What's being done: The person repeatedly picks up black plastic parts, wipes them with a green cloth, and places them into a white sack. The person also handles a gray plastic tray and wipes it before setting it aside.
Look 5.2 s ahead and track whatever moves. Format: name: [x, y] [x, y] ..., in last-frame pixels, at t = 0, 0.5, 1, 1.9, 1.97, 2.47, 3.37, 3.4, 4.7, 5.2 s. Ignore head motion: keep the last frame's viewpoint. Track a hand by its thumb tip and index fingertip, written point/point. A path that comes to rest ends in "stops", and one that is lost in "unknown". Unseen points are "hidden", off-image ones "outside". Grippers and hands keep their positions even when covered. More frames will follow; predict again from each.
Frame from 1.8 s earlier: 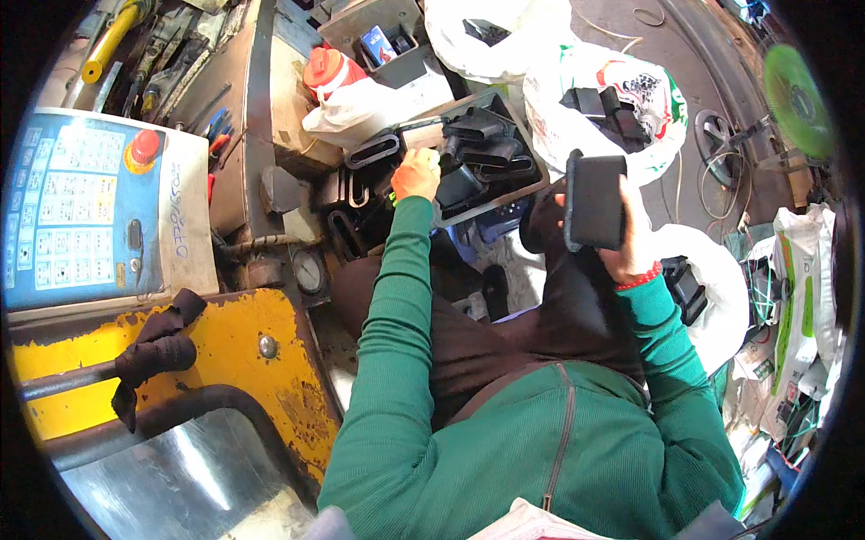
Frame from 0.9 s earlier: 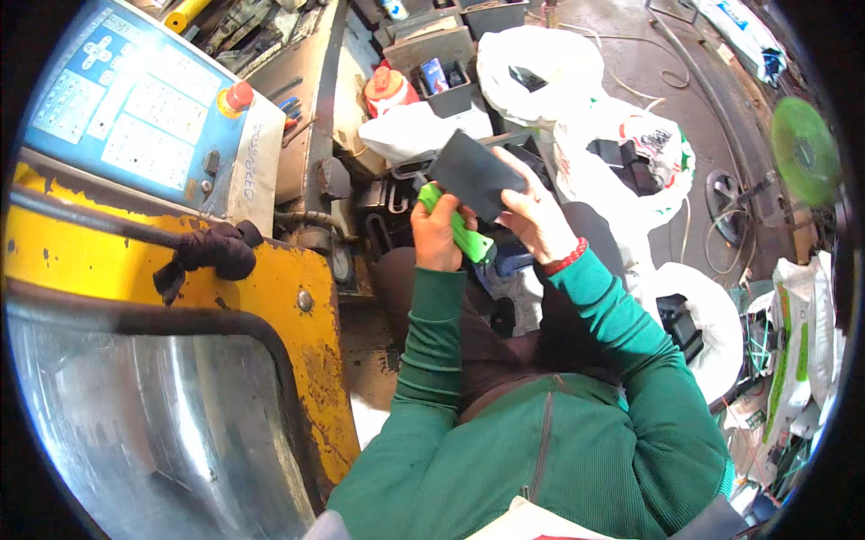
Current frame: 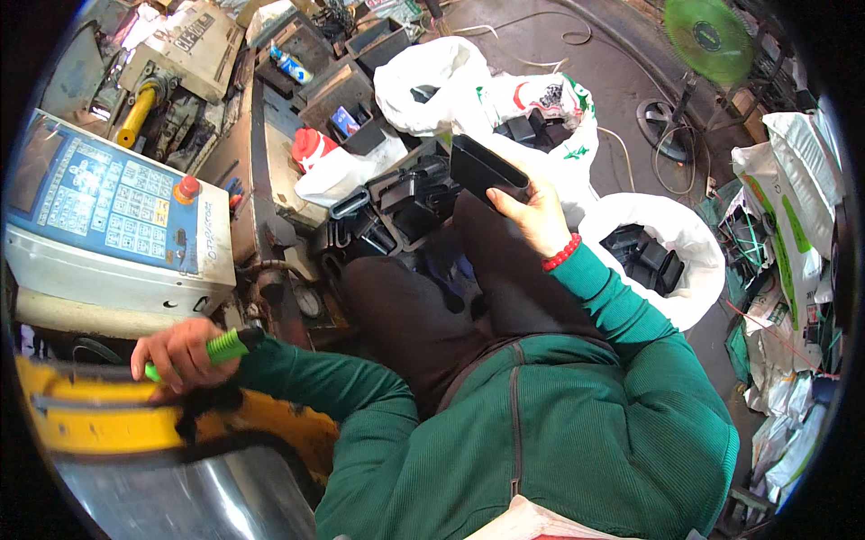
green utility knife: [210, 351] [468, 226] [458, 227] [227, 164] [151, 191] [139, 496] [134, 489] [133, 488] [202, 356] [315, 275]
yellow sliding machine door with window: [176, 452] hidden hidden hidden hidden hidden hidden hidden outside outside
black plastic sleeve: [487, 169] [468, 190] [464, 196] hidden hidden hidden hidden hidden hidden hidden
black plastic sleeve: hidden hidden hidden hidden hidden hidden hidden hidden [293, 312] [394, 259]
black flanged plastic part: hidden hidden hidden hidden hidden hidden hidden hidden [200, 323] [326, 255]
left hand: [151, 396]/[135, 368] [486, 223]/[472, 215] [474, 221]/[463, 224] [238, 154]/[227, 167] [159, 196]/[151, 210] [104, 462]/[108, 465] [104, 455]/[107, 459] [103, 454]/[107, 458] [219, 324]/[196, 337] [339, 260]/[313, 261]
right hand: [492, 196]/[493, 157] [481, 218]/[475, 174] [479, 224]/[471, 182] [498, 120]/[500, 96] [474, 134]/[472, 110] [442, 180]/[433, 168] [450, 187]/[441, 175] [450, 186]/[441, 174] outside [234, 491]/[227, 502]

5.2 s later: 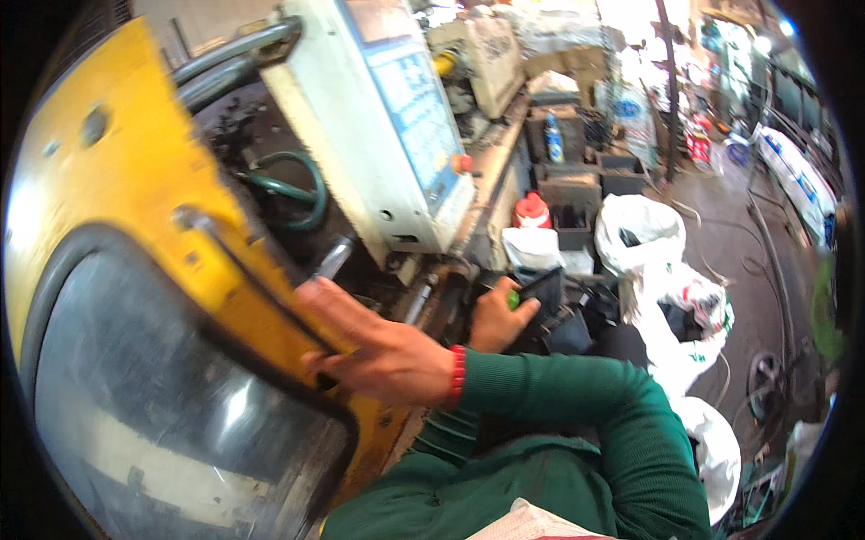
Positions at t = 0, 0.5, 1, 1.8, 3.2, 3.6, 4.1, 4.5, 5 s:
green utility knife: [511, 298] [524, 319] [536, 340] [538, 383] [607, 332] [606, 339] [596, 317] [571, 319] [579, 365]
yellow sliding machine door with window: [182, 337] [226, 273] [331, 305] stops
black plastic sleeve: [565, 331] [588, 336] [610, 341] [644, 380] [624, 326] [623, 328] [624, 327] [673, 307] hidden
black flanged plastic part: [541, 293] [560, 299] [577, 305] [587, 397] [590, 403] stops
left hand: [535, 303]/[516, 290] [531, 303]/[524, 287] [564, 315]/[553, 310] [567, 388]/[568, 383] [612, 338]/[612, 324] [615, 342]/[613, 332] [604, 316]/[597, 311] [583, 321]/[575, 324] [587, 378]/[590, 379]
right hand: [348, 359]/[329, 359] [425, 238]/[398, 213] [633, 334]/[642, 321] [660, 360]/[653, 357] [618, 343]/[632, 321] [616, 347]/[631, 323] [617, 339]/[630, 321] [675, 312]/[678, 308] [623, 367]/[617, 364]

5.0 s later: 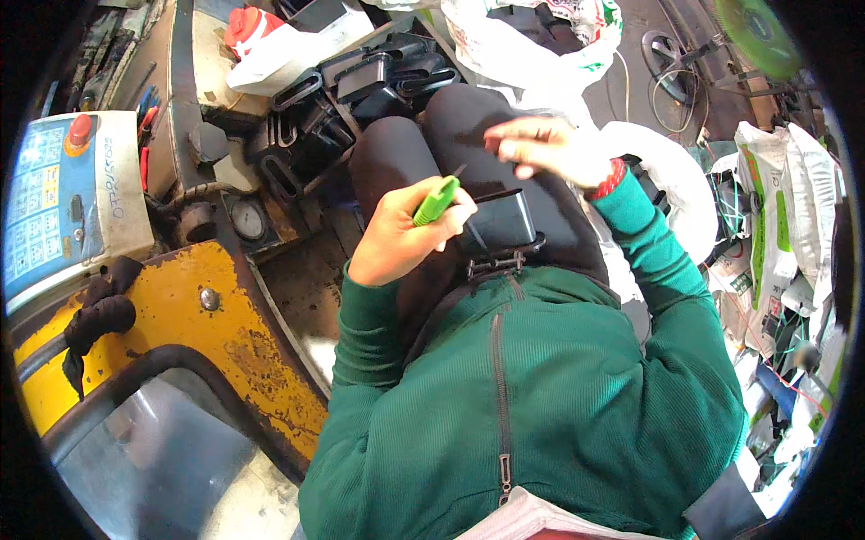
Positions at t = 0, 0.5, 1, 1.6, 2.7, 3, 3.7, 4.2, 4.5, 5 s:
green utility knife: [435, 201] [473, 149] [338, 70] [479, 156] [469, 132] [474, 144] [365, 78] [602, 56] [592, 76] [581, 94]
plain white woven sack: [660, 196] [660, 196] [660, 196] [660, 196] [660, 196] [660, 196] [660, 196] [660, 196] [645, 208] [646, 188]
black flanged plastic part: [495, 224] [509, 169] [548, 78] [542, 112] [534, 112] [529, 111] [670, 162] [681, 213] hidden hidden
black flanged plastic part: hidden hidden hidden [382, 97] [382, 97] [382, 97] [378, 111] [618, 98] [634, 192] hidden
left hand: [462, 214]/[468, 211] [480, 161]/[494, 131] [360, 43]/[362, 41] [496, 170]/[492, 145] [493, 135]/[485, 123] [497, 155]/[490, 141] [362, 84]/[358, 76] [604, 72]/[604, 49] [627, 121]/[616, 107] [590, 108]/[579, 101]
right hand: [507, 151]/[492, 140] [506, 141]/[490, 138] [564, 71]/[544, 66] [567, 85]/[550, 82] [550, 88]/[551, 69] [543, 88]/[547, 68] [696, 148]/[686, 148] [696, 200]/[705, 196] [698, 245]/[722, 258] [688, 253]/[694, 245]

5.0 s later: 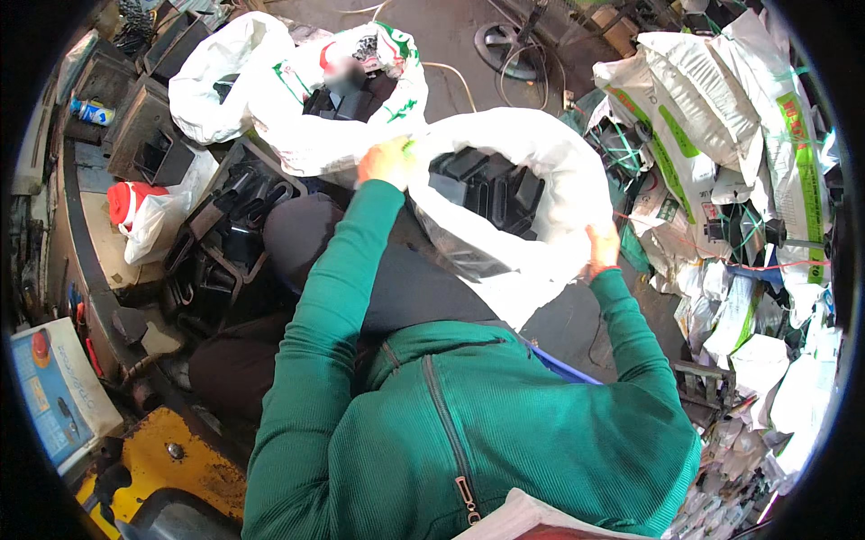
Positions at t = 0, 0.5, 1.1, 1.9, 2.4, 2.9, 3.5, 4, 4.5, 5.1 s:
green utility knife: [404, 146] [417, 142] [400, 146] [229, 214] [232, 234] [213, 225] [190, 214] [223, 203] [203, 193] [216, 210]
plain white woven sack: [503, 200] [500, 214] [483, 212] [368, 237] stops
black flanged plastic part: hidden hidden hidden [243, 174] [238, 181] [454, 148] hidden hidden hidden hidden
black flanged plastic part: hidden hidden hidden [203, 217] [203, 217] [213, 222] [215, 207] [265, 170] [494, 176] hidden
left hand: [416, 155]/[406, 151] [430, 152]/[417, 141] [414, 154]/[398, 142] [235, 218]/[230, 217] [240, 241]/[236, 236] [200, 226]/[198, 226] [200, 209]/[196, 210] [232, 181]/[231, 174] [214, 197]/[205, 189] [224, 217]/[215, 216]
right hand: [587, 229]/[591, 217] [585, 177]/[594, 169] [569, 230]/[577, 222] [353, 187]/[342, 176] [254, 195]/[255, 190] [469, 142]/[473, 125] [287, 203]/[274, 199] [268, 153]/[258, 150] [509, 168]/[506, 161] [255, 217]/[256, 204]

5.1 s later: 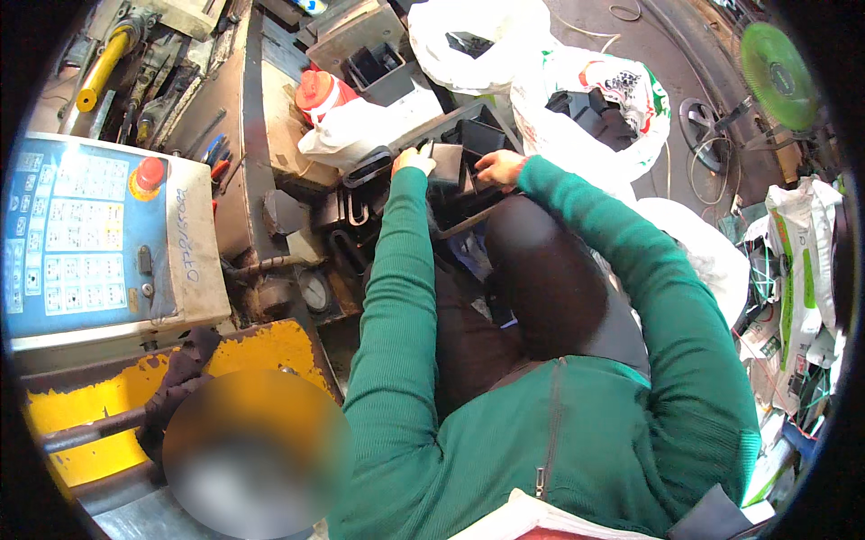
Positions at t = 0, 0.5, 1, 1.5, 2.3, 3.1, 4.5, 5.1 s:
green utility knife: [424, 150] [390, 160] [356, 172] [385, 162] [401, 182] [473, 194] [665, 207] [443, 160]
black flanged plastic part: [447, 165] [460, 165] [690, 280] hidden hidden hidden hidden hidden
black flanged plastic part: [368, 167] [368, 167] [381, 164] [420, 159] [459, 197] [658, 289] hidden hidden
black flanged plastic part: hidden hidden hidden hidden hidden [488, 139] [808, 215] [595, 152]
black flanged plastic part: hidden hidden hidden hidden hidden [446, 159] [685, 226] hidden
left hand: [431, 162]/[418, 155] [448, 174]/[445, 184] [369, 181]/[354, 166] [411, 175]/[404, 156] [429, 167]/[427, 165] [481, 205]/[480, 187] [656, 209]/[666, 189] [467, 155]/[461, 153]
right hand: [477, 180]/[476, 168] [463, 161]/[475, 159] [699, 279]/[709, 266] [465, 173]/[440, 119] [460, 211]/[462, 180] [665, 263]/[677, 238] [795, 244]/[809, 218] [616, 165]/[606, 155]

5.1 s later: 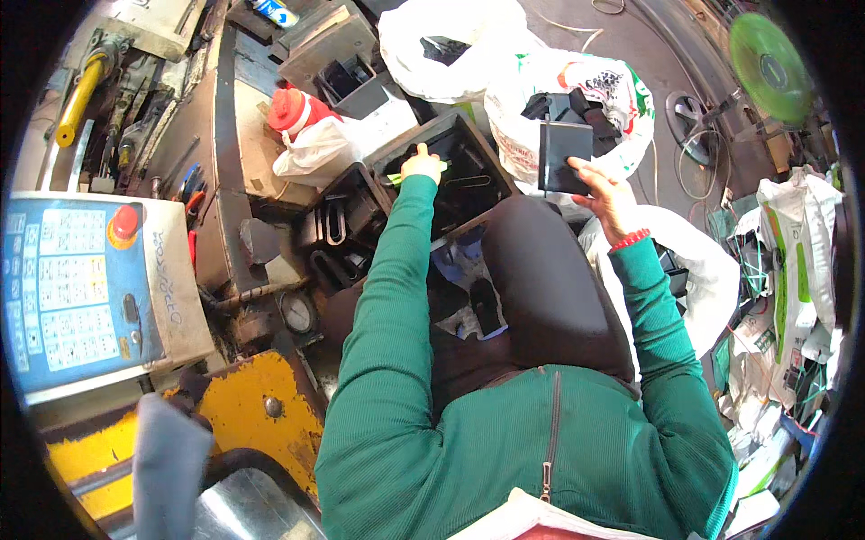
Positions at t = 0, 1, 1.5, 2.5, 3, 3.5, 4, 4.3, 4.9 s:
green utility knife: [412, 173] [381, 205] [379, 178] hidden hidden [479, 122] [425, 174] [409, 191] hidden
black flanged plastic part: [565, 158] [687, 303] hidden hidden hidden hidden hidden hidden hidden
black flanged plastic part: hidden [418, 176] [411, 184] [697, 277] [664, 272] hidden hidden hidden hidden
black flanged plastic part: hidden hidden hidden hidden [446, 144] [509, 158] hidden hidden hidden
left hand: [436, 166]/[431, 164] [420, 192]/[411, 191] [384, 189]/[376, 188] [433, 170]/[427, 156] [470, 160]/[462, 148] [500, 143]/[495, 136] [618, 197]/[613, 182] [433, 186]/[434, 182] [426, 191]/[421, 183]
right hand: [588, 172]/[577, 160] [683, 298]/[698, 275] [469, 187]/[472, 187] [701, 285]/[705, 269] [665, 258]/[669, 241] [605, 282]/[611, 256] [639, 328]/[635, 329] [632, 283]/[624, 276] [618, 272]/[611, 263]

